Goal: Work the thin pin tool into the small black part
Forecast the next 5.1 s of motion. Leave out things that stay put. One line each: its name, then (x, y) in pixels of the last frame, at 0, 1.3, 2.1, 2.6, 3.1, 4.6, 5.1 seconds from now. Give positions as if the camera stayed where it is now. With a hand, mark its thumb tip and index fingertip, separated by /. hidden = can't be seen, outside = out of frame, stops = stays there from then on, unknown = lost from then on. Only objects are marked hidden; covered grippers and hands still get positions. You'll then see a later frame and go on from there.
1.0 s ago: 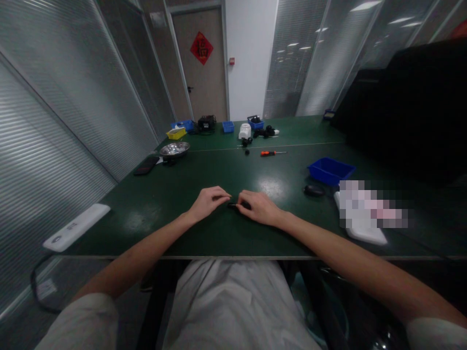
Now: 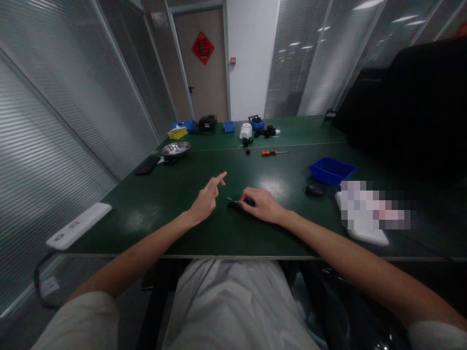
small black part: (233, 205) (143, 179) (134, 183) (129, 185) hidden hidden (228, 199)
left hand: (215, 191)/(224, 173) (147, 183)/(147, 176) unknown

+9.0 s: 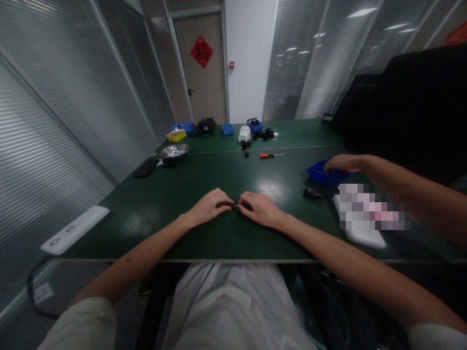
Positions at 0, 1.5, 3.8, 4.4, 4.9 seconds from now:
small black part: (227, 205) (124, 187) (128, 188) (128, 189) (175, 184)
left hand: (231, 209)/(236, 206) (126, 189)/(127, 187) (128, 189)/(128, 191) (126, 189)/(124, 189) (177, 185)/(178, 184)

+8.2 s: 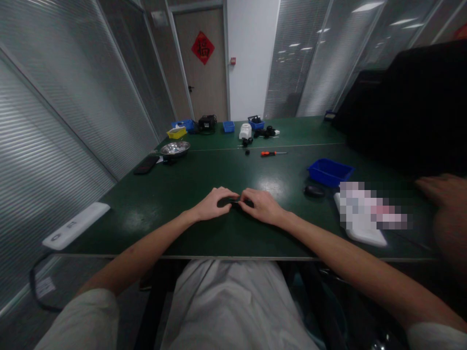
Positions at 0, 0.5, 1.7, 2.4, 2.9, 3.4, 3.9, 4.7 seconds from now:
small black part: (228, 200) (226, 198) (131, 185) (130, 185) (130, 185) (132, 185) (134, 186) (229, 201)
left hand: (232, 206)/(240, 198) (230, 203)/(233, 200) (135, 185)/(134, 183) (134, 184)/(134, 183) (132, 185)/(134, 183) (133, 185)/(134, 185) (135, 186)/(131, 187) (229, 201)/(229, 203)

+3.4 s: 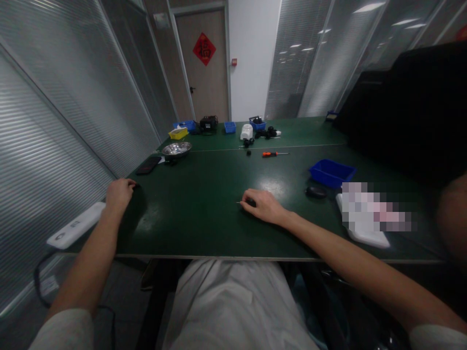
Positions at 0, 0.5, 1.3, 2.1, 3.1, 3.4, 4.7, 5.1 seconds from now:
small black part: (134, 186) (136, 186) (230, 202) (229, 201) (229, 201) (229, 200) (195, 184) (131, 185)
left hand: (135, 186)/(136, 185) (137, 186)/(133, 187) (230, 202)/(231, 203) (234, 204)/(236, 202) (237, 205)/(238, 203) (235, 204)/(236, 202) (199, 187)/(202, 183) (134, 185)/(134, 185)

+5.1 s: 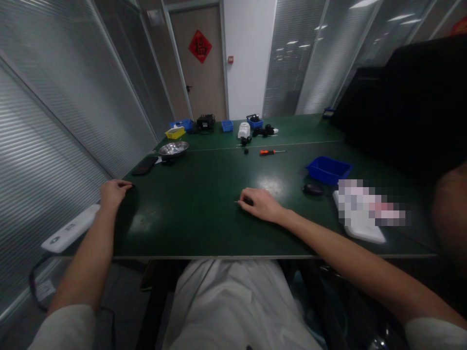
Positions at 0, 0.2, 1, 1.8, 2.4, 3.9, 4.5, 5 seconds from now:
small black part: (128, 186) (127, 185) hidden (129, 185) (129, 185) (227, 200) stops

